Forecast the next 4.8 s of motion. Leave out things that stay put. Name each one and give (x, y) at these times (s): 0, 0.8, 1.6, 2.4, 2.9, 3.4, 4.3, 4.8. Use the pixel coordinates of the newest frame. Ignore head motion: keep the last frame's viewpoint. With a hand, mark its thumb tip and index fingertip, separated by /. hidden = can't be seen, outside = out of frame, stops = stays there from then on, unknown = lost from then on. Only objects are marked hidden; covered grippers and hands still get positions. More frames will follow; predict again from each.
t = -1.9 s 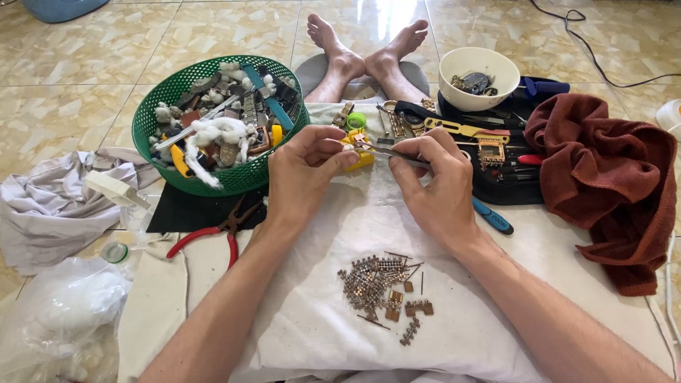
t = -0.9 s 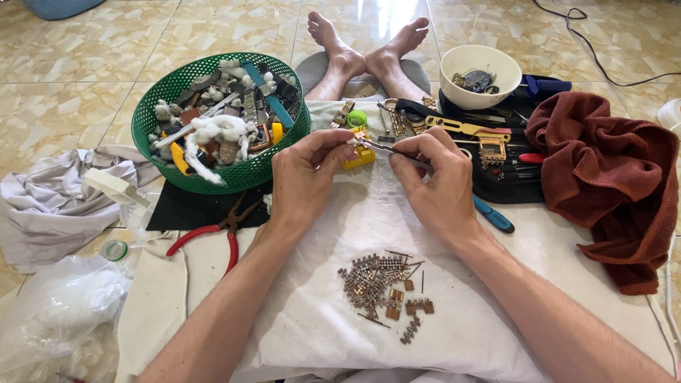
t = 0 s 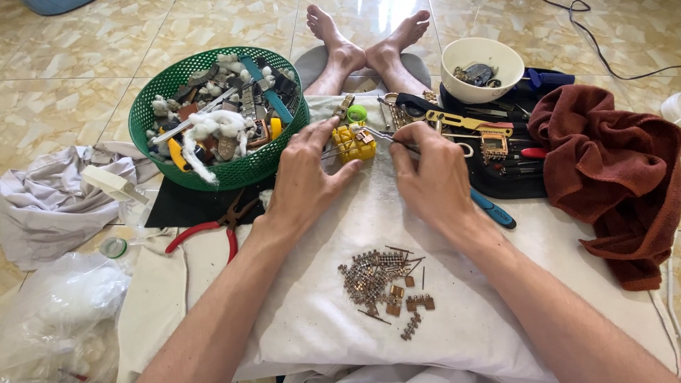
yellow plastic watch band holder: (353, 143) (361, 166) stops
rose-gold watch clasp: (362, 135) (368, 160) stops
curved metal tweezers: (389, 138) (386, 149) (387, 149) (384, 149) stops
left hand: (358, 157)/(338, 117) (361, 184)/(346, 130) (348, 180)/(337, 167) (344, 164)/(345, 161) (342, 162)/(344, 161) (343, 160)/(344, 162) (348, 163)/(348, 158) (350, 164)/(351, 157)
right hand: (393, 149)/(392, 142) (400, 166)/(394, 162) (401, 163)/(393, 163) (400, 163)/(392, 163) (397, 165)/(390, 163) (397, 164)/(390, 162) (396, 165)/(389, 161) (397, 161)/(391, 156)

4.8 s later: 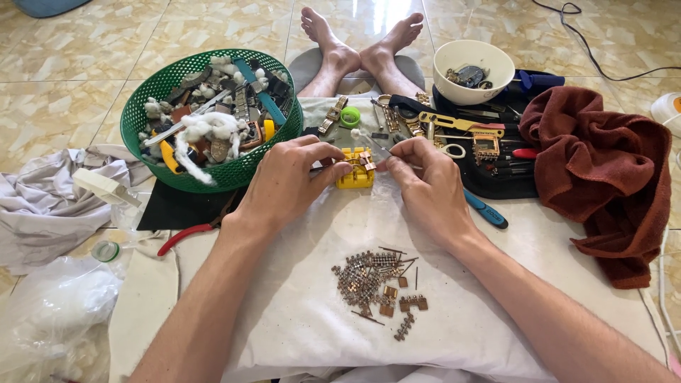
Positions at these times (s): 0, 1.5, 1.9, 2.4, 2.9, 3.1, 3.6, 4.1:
curved metal tweezers: (378, 147) (381, 146) (388, 159) (394, 159) (390, 161) (381, 162) (390, 155) (394, 159)
small white cotton wad: (355, 134) (356, 132) (361, 155) (367, 149) (363, 154) (355, 157) (362, 148) (369, 151)
right hand: (393, 160)/(387, 156) (394, 163)/(390, 157) (402, 169)/(398, 164) (408, 167)/(396, 155) (405, 170)/(395, 157) (396, 173)/(387, 160) (405, 167)/(394, 156) (409, 169)/(400, 157)

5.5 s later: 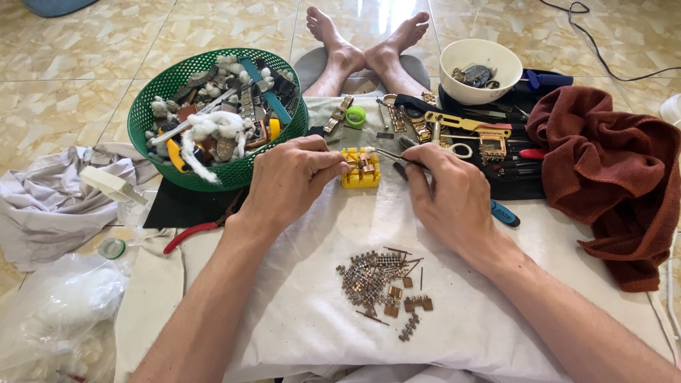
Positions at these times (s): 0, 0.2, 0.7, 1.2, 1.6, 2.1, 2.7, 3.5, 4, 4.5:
small white cotton wad: (369, 149) (369, 154) (368, 153) (368, 154) (365, 152) (363, 157) (367, 164) (366, 169) (375, 166) (364, 170)

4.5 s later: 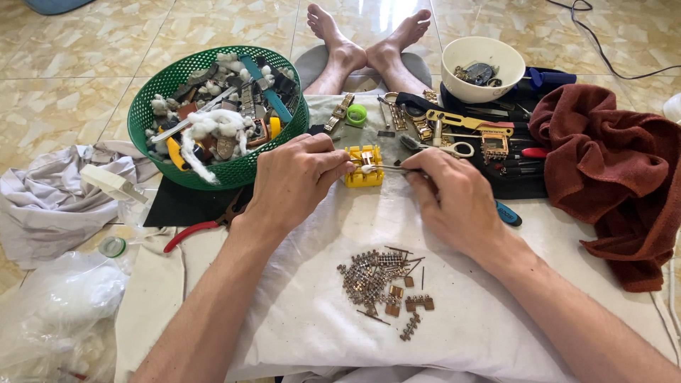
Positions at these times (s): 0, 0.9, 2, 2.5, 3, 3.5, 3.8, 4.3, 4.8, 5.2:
curved metal tweezers: (393, 167) (392, 166) (394, 155) (393, 152) (386, 157) (400, 154) (404, 153) (390, 158) (398, 165) (400, 164)
small white cotton wad: (366, 169) (367, 167) (367, 157) (366, 153) (358, 157) (374, 152) (377, 151) (363, 156) (372, 168) (374, 166)
right hand: (411, 177)/(403, 166) (412, 175)/(402, 166) (412, 163)/(404, 155) (410, 161)/(404, 153) (403, 165)/(395, 158) (419, 163)/(412, 154) (424, 162)/(414, 155) (409, 168)/(399, 159) (420, 172)/(413, 166) (422, 171)/(415, 166)

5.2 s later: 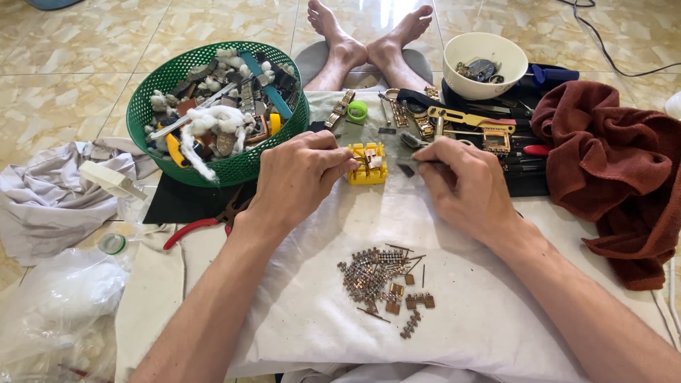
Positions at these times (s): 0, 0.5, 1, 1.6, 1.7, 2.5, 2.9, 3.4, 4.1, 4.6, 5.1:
curved metal tweezers: (402, 161) (400, 166) (400, 160) (400, 160) (401, 162) (396, 157) (396, 164) (394, 159) (394, 167) (388, 153) (393, 154)
right hand: (424, 167)/(418, 162) (422, 171)/(417, 166) (419, 167)/(412, 160) (418, 168)/(411, 161) (421, 171)/(414, 163) (411, 163)/(401, 157) (404, 165)/(404, 167) (405, 162)/(405, 165) (404, 166)/(402, 173) (398, 156)/(396, 159) (403, 158)/(401, 159)

